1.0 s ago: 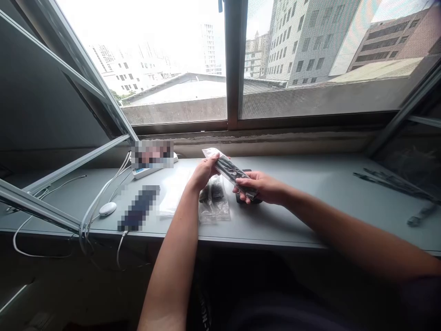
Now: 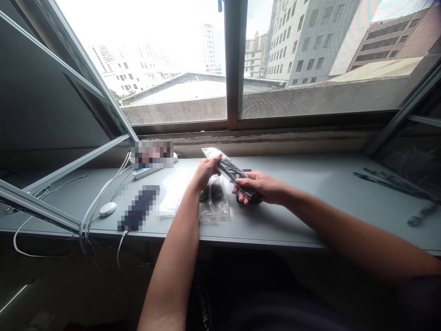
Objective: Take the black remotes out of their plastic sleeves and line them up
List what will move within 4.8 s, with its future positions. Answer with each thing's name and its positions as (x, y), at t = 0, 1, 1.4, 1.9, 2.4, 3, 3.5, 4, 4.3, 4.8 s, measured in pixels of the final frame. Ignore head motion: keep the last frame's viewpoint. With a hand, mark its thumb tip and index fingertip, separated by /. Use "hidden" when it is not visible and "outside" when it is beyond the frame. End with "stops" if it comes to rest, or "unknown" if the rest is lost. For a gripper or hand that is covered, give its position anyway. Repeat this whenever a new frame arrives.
black remote control: (239, 178) (238, 177) (238, 177) (241, 180) (246, 185) (246, 173) (242, 189) (244, 180) (248, 173) (249, 171)
clear plastic sleeve: (229, 169) (222, 163) (221, 163) (220, 161) (217, 157) (216, 160) (210, 174) (216, 167) (192, 171) (172, 191)
left hand: (222, 153)/(225, 166) (221, 152)/(221, 165) (219, 151)/(218, 164) (223, 155)/(221, 169) (221, 154)/(221, 165) (224, 159)/(225, 161) (200, 153)/(208, 153) (211, 158)/(209, 155) (190, 157)/(187, 154) (177, 174)/(173, 170)
right hand: (235, 181)/(236, 186) (235, 179)/(237, 188) (235, 178)/(236, 189) (235, 179)/(236, 185) (234, 182)/(236, 186) (238, 172)/(232, 173) (235, 192)/(231, 195) (235, 182)/(232, 184) (242, 165)/(234, 169) (250, 155)/(235, 167)

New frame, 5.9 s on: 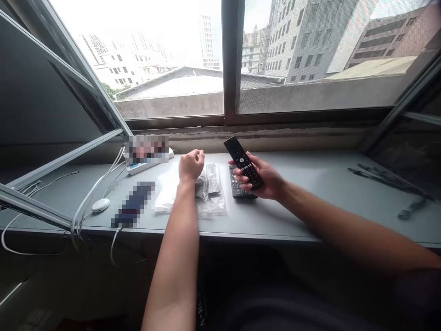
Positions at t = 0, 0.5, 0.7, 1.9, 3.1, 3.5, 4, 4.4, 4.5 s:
black remote control: (243, 164) (243, 168) (237, 163) (236, 167) (223, 157) (216, 151) (217, 151) (219, 151) (222, 152)
black battery cover: hidden (252, 181) (242, 178) (244, 181) (234, 169) (243, 154) (243, 155) (241, 154) (235, 162)
left hand: (204, 151)/(205, 157) (210, 151)/(211, 157) (218, 149)/(223, 155) (228, 153)/(225, 165) (213, 142)/(214, 151) (205, 140)/(207, 147) (205, 140)/(208, 147) (208, 140)/(210, 147) (210, 140)/(211, 147)
right hand: (245, 155)/(233, 161) (242, 160)/(237, 159) (237, 169)/(233, 157) (235, 165)/(229, 166) (232, 173)/(227, 163) (248, 150)/(236, 160) (249, 153)/(239, 161) (246, 157)/(238, 161) (238, 167)/(234, 159)

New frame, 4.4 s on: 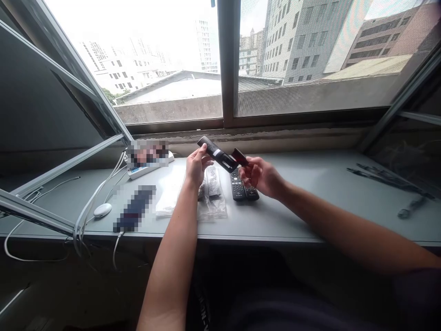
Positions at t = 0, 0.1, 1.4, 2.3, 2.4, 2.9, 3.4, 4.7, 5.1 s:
black remote control: (218, 154) (221, 155) (220, 157) (220, 157) (221, 157) (224, 159) (229, 159) (245, 163) (244, 164)
black battery cover: (240, 157) (234, 165) (234, 166) (235, 165) (235, 165) hidden hidden hidden hidden
left hand: (207, 144)/(209, 150) (209, 144)/(210, 151) (226, 161)/(228, 163) (224, 156)/(231, 155) (223, 156)/(231, 155) (227, 156)/(231, 160) (220, 152)/(222, 153) (185, 173)/(184, 170) (180, 162)/(178, 158)
right hand: (245, 160)/(237, 164) (237, 170)/(233, 162) (234, 177)/(232, 158) (235, 175)/(234, 156) (235, 175)/(234, 155) (234, 175)/(233, 158) (242, 163)/(233, 170) (242, 170)/(239, 167) (241, 171)/(239, 168)

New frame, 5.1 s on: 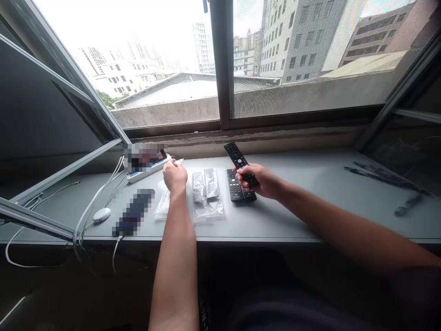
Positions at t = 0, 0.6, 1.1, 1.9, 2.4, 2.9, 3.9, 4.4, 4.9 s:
black remote control: (241, 165) (236, 182) (231, 185) (222, 185) stops
left hand: (179, 164)/(176, 160) (188, 163)/(188, 159) (217, 171)/(214, 167) (213, 173)/(216, 169) (223, 175)/(217, 169) (220, 172)/(215, 168) (206, 162)/(211, 159) (204, 156)/(209, 153) (214, 156)/(210, 153)
right hand: (238, 173)/(236, 170) (230, 177)/(228, 169) (227, 190)/(221, 177) (228, 192)/(219, 191) (230, 188)/(225, 176) (226, 204)/(222, 183) (225, 200)/(223, 177) (225, 208)/(213, 192) (225, 209)/(212, 198)

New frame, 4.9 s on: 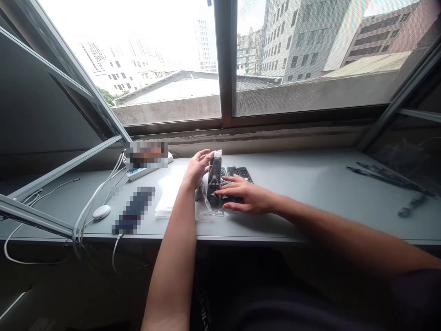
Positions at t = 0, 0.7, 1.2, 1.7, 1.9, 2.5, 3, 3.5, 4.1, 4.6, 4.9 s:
black remote control: (214, 179) (208, 172) (216, 172) (234, 173) (233, 172) (237, 177) (238, 176) (238, 175) (240, 180) (245, 185) (255, 166)
clear plastic sleeve: (214, 184) (209, 179) (215, 178) (234, 172) (232, 170) (232, 171) (231, 167) (227, 164) (223, 159) (205, 152) (198, 154)
left hand: (215, 154)/(211, 152) (204, 147)/(198, 152) (217, 146)/(210, 153) (210, 147)/(205, 150) (201, 142)/(207, 145) (220, 151)/(229, 155) (222, 151)/(230, 156) (224, 152)/(233, 159) (219, 151)/(229, 153) (203, 147)/(210, 147) (195, 152)/(200, 150)
right hand: (226, 208)/(213, 197) (229, 180)/(222, 171) (231, 180)/(219, 173) (232, 173)/(231, 178) (233, 173)/(232, 181) (231, 176)/(230, 182) (231, 174)/(229, 184) (233, 173)/(229, 179) (231, 176)/(229, 182) (233, 173)/(230, 181) (243, 157)/(241, 161)

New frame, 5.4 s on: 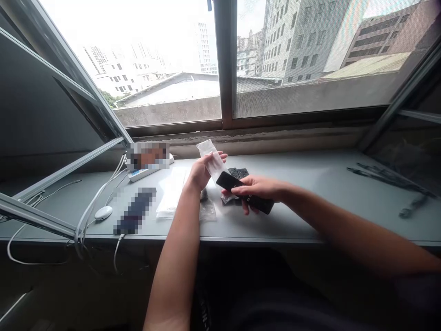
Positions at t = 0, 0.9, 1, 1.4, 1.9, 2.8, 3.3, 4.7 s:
black remote control: (245, 192) (246, 182) (245, 182) (245, 182) (247, 178) (234, 162) (235, 163) (210, 156)
clear plastic sleeve: (212, 162) (178, 182) (170, 186) (170, 193) stops
black battery cover: hidden hidden hidden hidden hidden hidden (245, 176) (240, 167)
left hand: (214, 154)/(221, 153) (183, 169)/(173, 158) (176, 172)/(167, 161) (174, 176)/(167, 166) (231, 158)/(232, 157) (221, 150)/(225, 143) (226, 154)/(229, 145) (200, 144)/(211, 144)
right hand: (231, 190)/(224, 196) (232, 175)/(225, 180) (231, 175)/(225, 180) (231, 176)/(225, 179) (235, 167)/(230, 174) (236, 162)/(236, 172) (235, 163)/(235, 172) (240, 163)/(230, 171)

